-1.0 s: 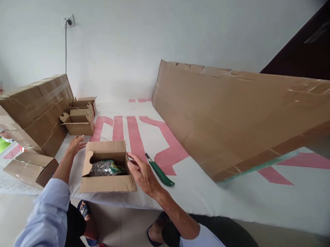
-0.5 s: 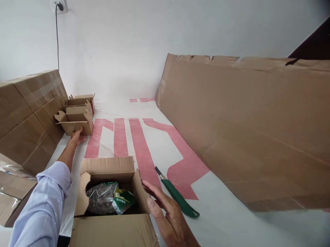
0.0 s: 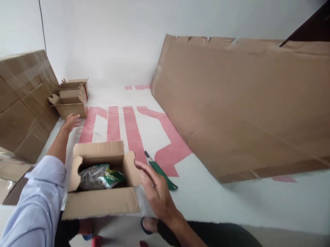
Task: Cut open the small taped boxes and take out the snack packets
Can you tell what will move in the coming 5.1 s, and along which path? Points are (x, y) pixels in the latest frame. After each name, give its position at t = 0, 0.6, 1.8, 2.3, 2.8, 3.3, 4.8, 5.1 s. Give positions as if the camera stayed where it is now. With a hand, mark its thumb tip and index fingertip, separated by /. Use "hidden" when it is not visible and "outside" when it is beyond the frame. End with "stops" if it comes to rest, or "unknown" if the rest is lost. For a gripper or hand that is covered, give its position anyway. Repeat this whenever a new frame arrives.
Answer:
green and clear snack packet: (101, 177) (101, 177) (96, 178) (91, 161) (68, 127) (84, 118) (58, 68) (65, 114)
left hand: (82, 114)/(79, 114) (84, 176)/(90, 170) (90, 185)/(81, 162) (93, 189)/(89, 150) (76, 156)/(76, 144) (81, 144)/(84, 131) (59, 94)/(56, 85) (70, 136)/(66, 130)
right hand: (141, 172)/(133, 165) (128, 175)/(124, 177) (101, 163)/(105, 172) (81, 130)/(98, 140) (92, 136)/(102, 109) (91, 135)/(97, 127) (78, 92)/(82, 83) (78, 118)/(79, 112)

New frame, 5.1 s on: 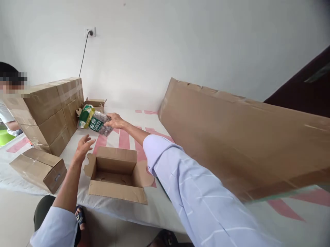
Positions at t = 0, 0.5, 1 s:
green and clear snack packet: (95, 121) (86, 126) (90, 126)
right hand: (104, 126)/(104, 121) (90, 126)/(92, 124) (102, 131)/(102, 127)

